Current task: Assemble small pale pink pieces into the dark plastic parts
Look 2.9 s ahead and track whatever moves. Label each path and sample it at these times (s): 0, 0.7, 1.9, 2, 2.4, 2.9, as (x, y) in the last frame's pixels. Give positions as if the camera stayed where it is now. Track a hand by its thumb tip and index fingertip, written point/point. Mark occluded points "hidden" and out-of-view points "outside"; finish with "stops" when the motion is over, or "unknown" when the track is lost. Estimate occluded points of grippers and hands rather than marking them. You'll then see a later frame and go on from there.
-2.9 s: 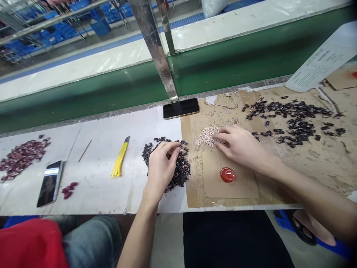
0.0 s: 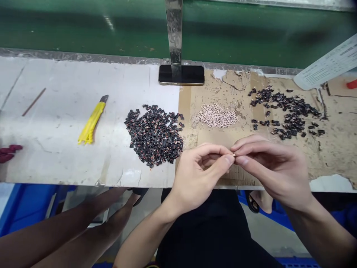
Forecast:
small dark plastic part: hidden (211, 162) (230, 162) (231, 164) stops
small pale pink piece: (234, 156) (238, 161) (241, 162) (241, 162) (238, 164) hidden
left hand: (235, 157)/(235, 164) (215, 166)/(213, 153) (229, 164)/(231, 155) (230, 165)/(231, 155) (231, 165)/(231, 156) (235, 163)/(233, 160)
right hand: (234, 158)/(236, 158) (240, 163)/(239, 164) (242, 162)/(241, 167) (240, 162)/(241, 167) (235, 164)/(239, 167) (234, 166)/(236, 164)

